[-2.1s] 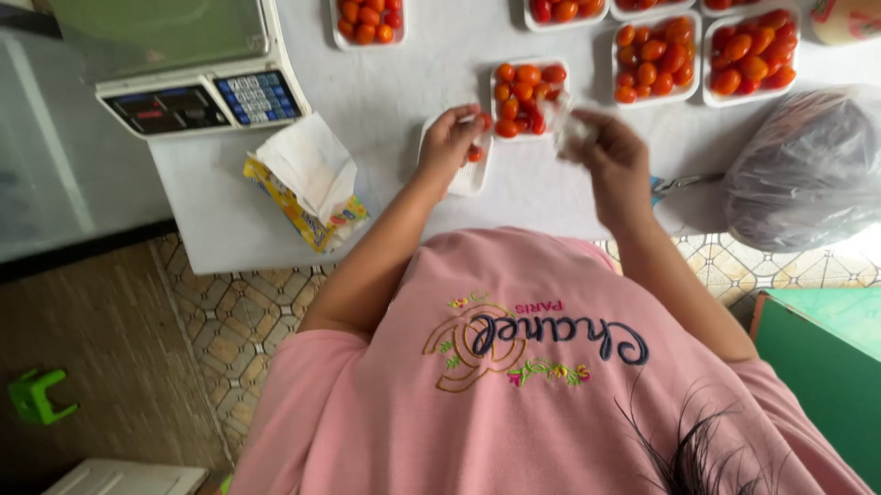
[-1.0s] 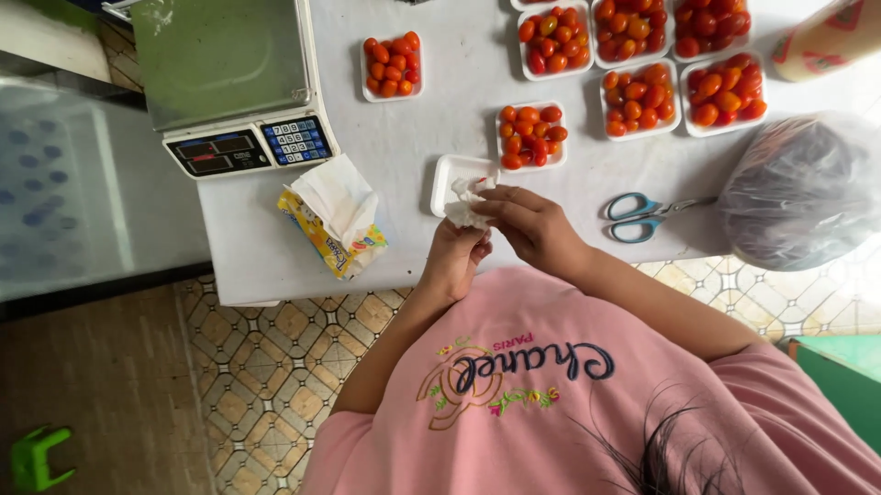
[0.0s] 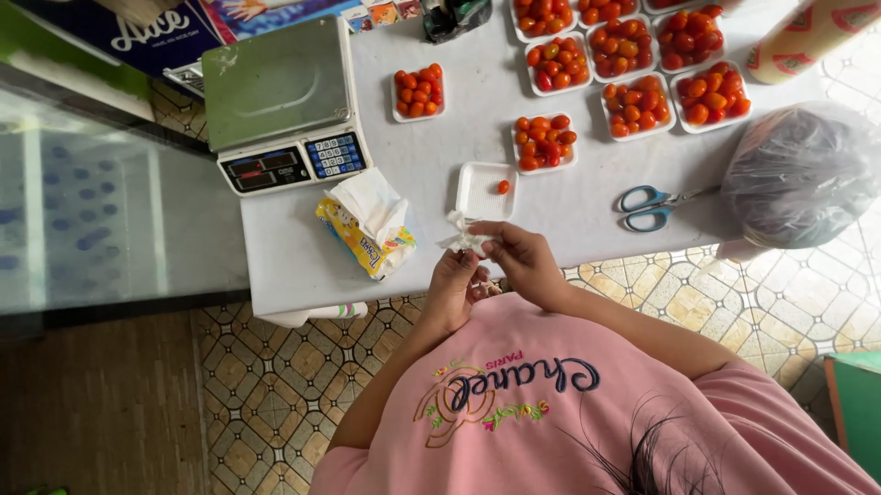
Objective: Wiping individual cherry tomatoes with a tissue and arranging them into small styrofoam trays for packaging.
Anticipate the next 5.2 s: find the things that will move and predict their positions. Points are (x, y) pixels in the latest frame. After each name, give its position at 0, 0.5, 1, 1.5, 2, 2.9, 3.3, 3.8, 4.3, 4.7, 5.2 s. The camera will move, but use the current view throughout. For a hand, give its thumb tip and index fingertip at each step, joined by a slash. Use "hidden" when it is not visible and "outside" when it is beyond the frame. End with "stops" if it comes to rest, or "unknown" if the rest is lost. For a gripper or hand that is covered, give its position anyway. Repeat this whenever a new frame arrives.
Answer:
crumpled white tissue: (464, 237) (463, 240) (589, 166) (624, 144) (535, 148) (494, 147) (503, 148) (502, 153) (502, 157) (499, 159) (496, 162)
left hand: (476, 251)/(477, 253) (475, 255)/(477, 255) (583, 191)/(585, 191) (613, 172)/(610, 177) (542, 173)/(540, 173) (515, 162)/(515, 166) (526, 173)/(516, 165) (522, 170)/(510, 174) (525, 174)/(522, 181) (516, 183)/(519, 177) (518, 181)/(519, 184)
right hand: (483, 245)/(471, 230) (479, 243)/(461, 234) (609, 174)/(595, 160) (646, 140)/(620, 130) (554, 147)/(536, 132) (521, 152)/(505, 137) (523, 151)/(507, 138) (522, 158)/(511, 141) (523, 164)/(512, 148) (522, 165)/(511, 147) (516, 167)/(505, 151)

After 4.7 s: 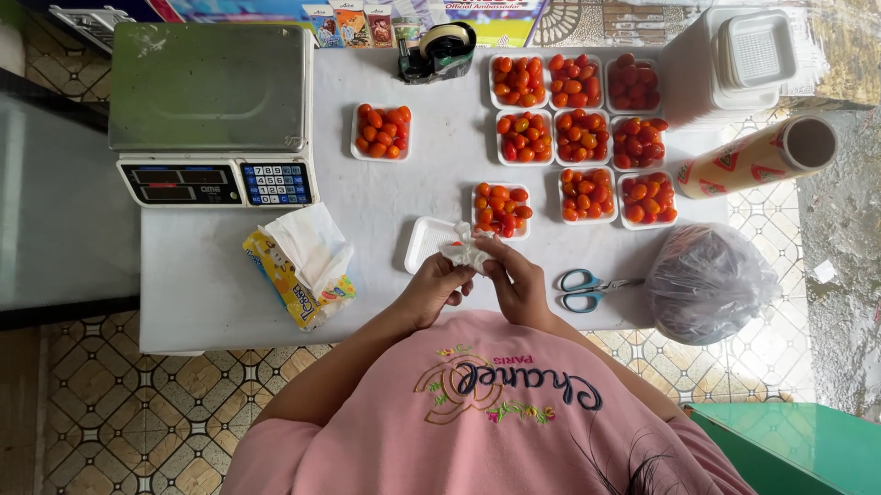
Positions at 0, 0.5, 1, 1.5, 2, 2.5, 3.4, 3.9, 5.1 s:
crumpled white tissue: (465, 252) (462, 255) (467, 251) (467, 253) (462, 253) (469, 252) (462, 255) (472, 250) (487, 236)
red cherry tomato: hidden hidden hidden hidden hidden (465, 267) hidden hidden (489, 264)
left hand: (476, 270)/(478, 262) (480, 271)/(480, 273) (479, 266)/(470, 267) (479, 270)/(475, 263) (477, 269)/(477, 266) (479, 274)/(471, 268) (473, 272)/(474, 258) (481, 266)/(472, 271) (489, 269)/(477, 242)
right hand: (488, 263)/(479, 243) (482, 265)/(473, 246) (487, 263)/(480, 241) (488, 263)/(479, 243) (482, 266)/(473, 247) (486, 256)/(474, 239) (478, 266)/(474, 242) (485, 261)/(480, 242) (502, 242)/(494, 223)

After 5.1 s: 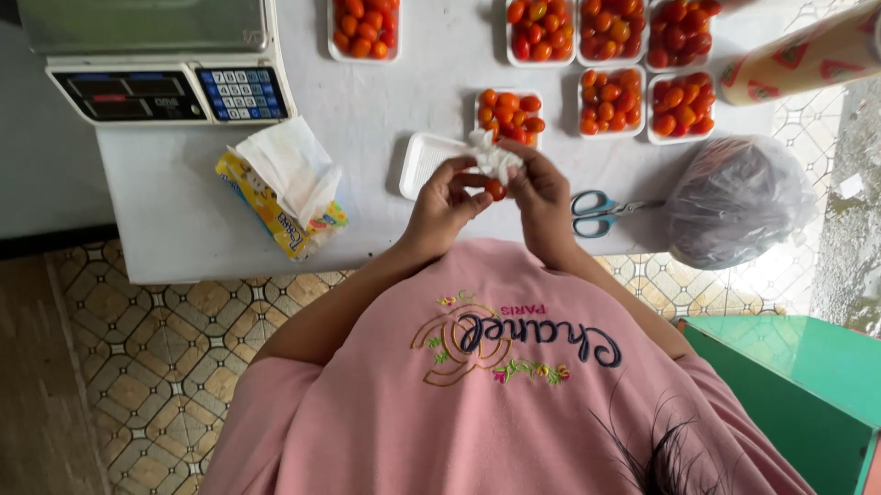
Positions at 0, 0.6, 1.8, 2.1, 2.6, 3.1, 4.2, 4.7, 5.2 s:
crumpled white tissue: (493, 155) (500, 194) (521, 187) (537, 144) (469, 155) (479, 171) (494, 172) (483, 179) (495, 163)
red cherry tomato: (494, 190) (473, 181) hidden hidden hidden hidden hidden hidden hidden
red cherry tomato: hidden hidden hidden (468, 157) hidden hidden (489, 184) (495, 186) (501, 187)
left hand: (494, 195)/(481, 163) (470, 184)/(470, 159) (466, 181)/(466, 170) (476, 159)/(472, 139) (479, 166)/(485, 156) (489, 170)/(496, 156) (493, 184)/(494, 176) (495, 196)/(490, 181) (496, 187)/(494, 175)
right hand: (511, 163)/(502, 140) (474, 199)/(482, 194) (527, 189)/(518, 184) (541, 151)/(545, 146) (485, 159)/(488, 146) (500, 172)/(503, 162) (506, 175)/(507, 166) (496, 180)/(498, 171) (509, 169)/(506, 160)

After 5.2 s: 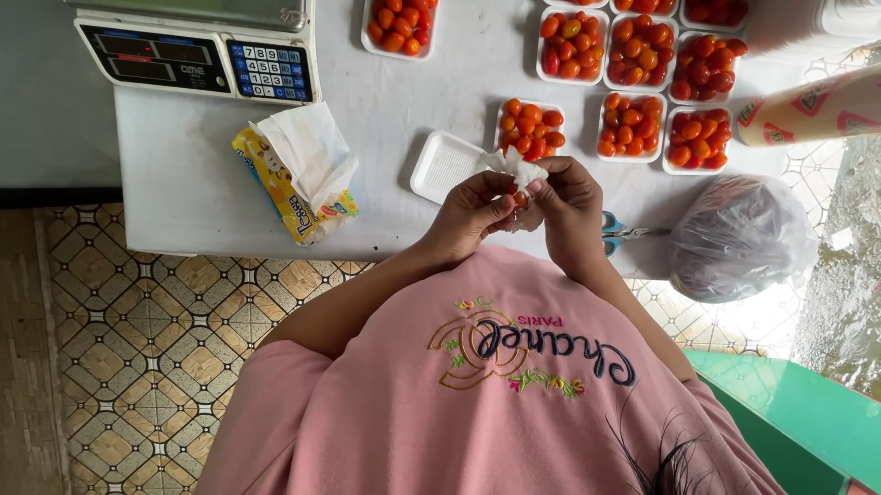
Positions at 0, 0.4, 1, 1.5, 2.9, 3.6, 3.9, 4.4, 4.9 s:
crumpled white tissue: (518, 173) (490, 182) (523, 184) (498, 180) (502, 176) (507, 174) (511, 195) (524, 205) (513, 193)
red cherry tomato: (519, 198) (512, 197) (502, 195) hidden (506, 198) (502, 194) (493, 178) (490, 172) (504, 165)
left hand: (514, 198)/(512, 185) (507, 196)/(506, 182) (505, 197)/(502, 186) (496, 178)/(494, 174) (516, 209)/(500, 195) (502, 207)/(500, 192) (496, 187)/(487, 178) (485, 163)/(487, 175) (479, 165)/(480, 167)
right hand: (531, 182)/(528, 173) (503, 206)/(508, 171) (529, 182)/(531, 171) (509, 183)/(508, 175) (511, 185)/(513, 174) (514, 186)/(519, 186) (512, 186)/(507, 179) (497, 191)/(504, 172) (500, 173)/(507, 162)

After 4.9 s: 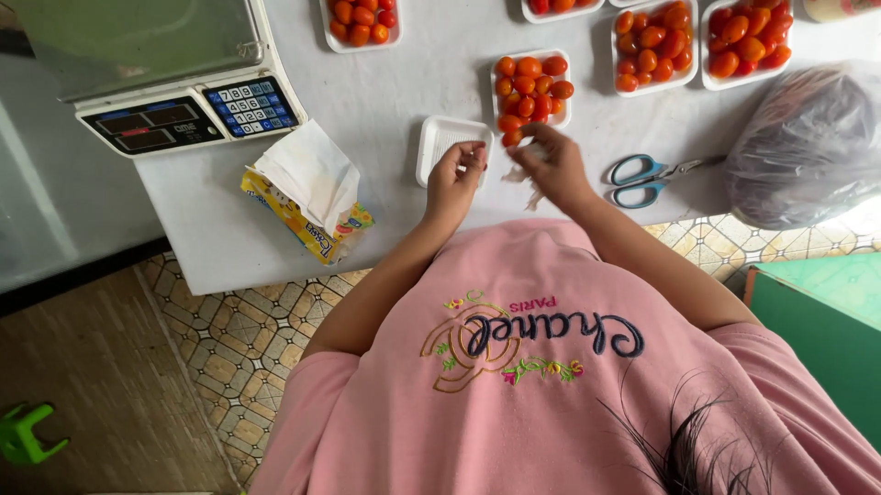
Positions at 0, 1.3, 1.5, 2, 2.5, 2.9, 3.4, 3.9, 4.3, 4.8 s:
crumpled white tissue: (527, 168) (565, 142) (562, 133) (503, 99) (487, 64) (471, 40) (531, 113) (650, 130) (642, 129) (584, 164)
red cherry tomato: (512, 138) (511, 123) (505, 118) (442, 76) (426, 33) (411, 10) (416, 7) hidden hidden hidden
white styrofoam tray: (453, 151) (453, 151) (459, 154) (461, 178) (461, 178) (461, 178) (461, 178) (465, 174) (463, 156) (426, 128)
tray of cherry tomatoes: (533, 91) (533, 91) (523, 81) (460, 39) outside outside outside stops
tray of cherry tomatoes: (361, 16) (361, 16) (361, 16) (361, 16) outside outside outside stops
tray of cherry tomatoes: (654, 47) (654, 47) (654, 47) (654, 47) (654, 47) (654, 47) (654, 47) (666, 50) (657, 54) (549, 108)
left hand: (481, 151)/(484, 150) (483, 89)/(477, 107) (451, 118)/(445, 116) (406, 145)/(401, 136) (386, 42)/(402, 49) (377, 37)/(392, 38) (397, 54)/(400, 60) (424, 157)/(406, 148) (437, 172)/(426, 172) (396, 138)/(394, 137)
right hand: (508, 150)/(514, 134) (566, 122)/(568, 103) (561, 114)/(561, 96) (501, 76)/(502, 58) (488, 32)/(494, 14) (469, 9)/outside (524, 80)/(526, 73) (667, 97)/(687, 85) (658, 100)/(678, 94) (571, 137)/(587, 123)

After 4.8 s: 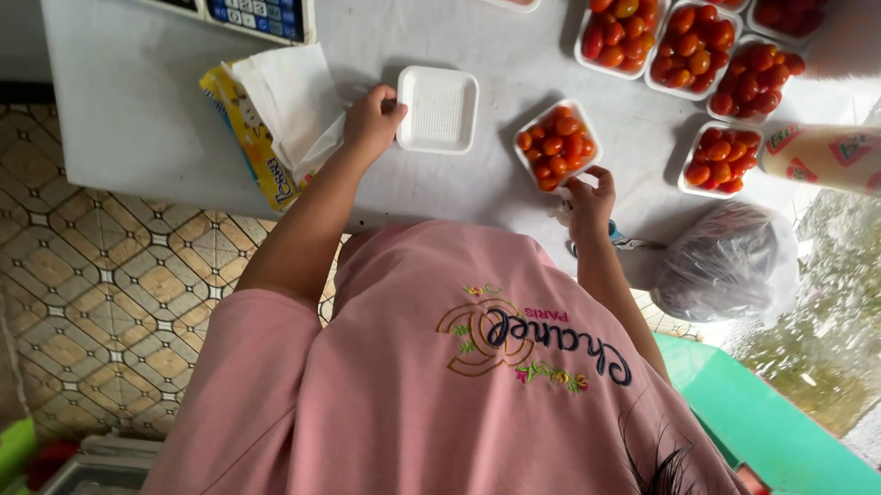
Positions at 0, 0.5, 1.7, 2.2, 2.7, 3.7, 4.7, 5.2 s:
crumpled white tissue: (566, 209) (522, 131) (428, 122) (440, 122) (637, 162) (546, 154) (555, 190) (549, 192)
tray of cherry tomatoes: (556, 146) (530, 141) stops
red cherry tomato: hidden hidden hidden hidden hidden (535, 179) (538, 197) (540, 207)
left hand: (403, 106)/(399, 103) (397, 112)/(399, 107) (397, 112)/(394, 110) (397, 112)/(393, 111) (466, 99)/(466, 77) (538, 170)/(541, 175) (544, 200)/(548, 209) (540, 201)/(542, 210)
right hand: (565, 180)/(582, 174) (530, 145)/(536, 119) (434, 116)/(420, 119) (454, 114)/(439, 114) (659, 154)/(646, 135) (562, 166)/(550, 144) (565, 207)/(558, 180) (559, 209)/(552, 176)

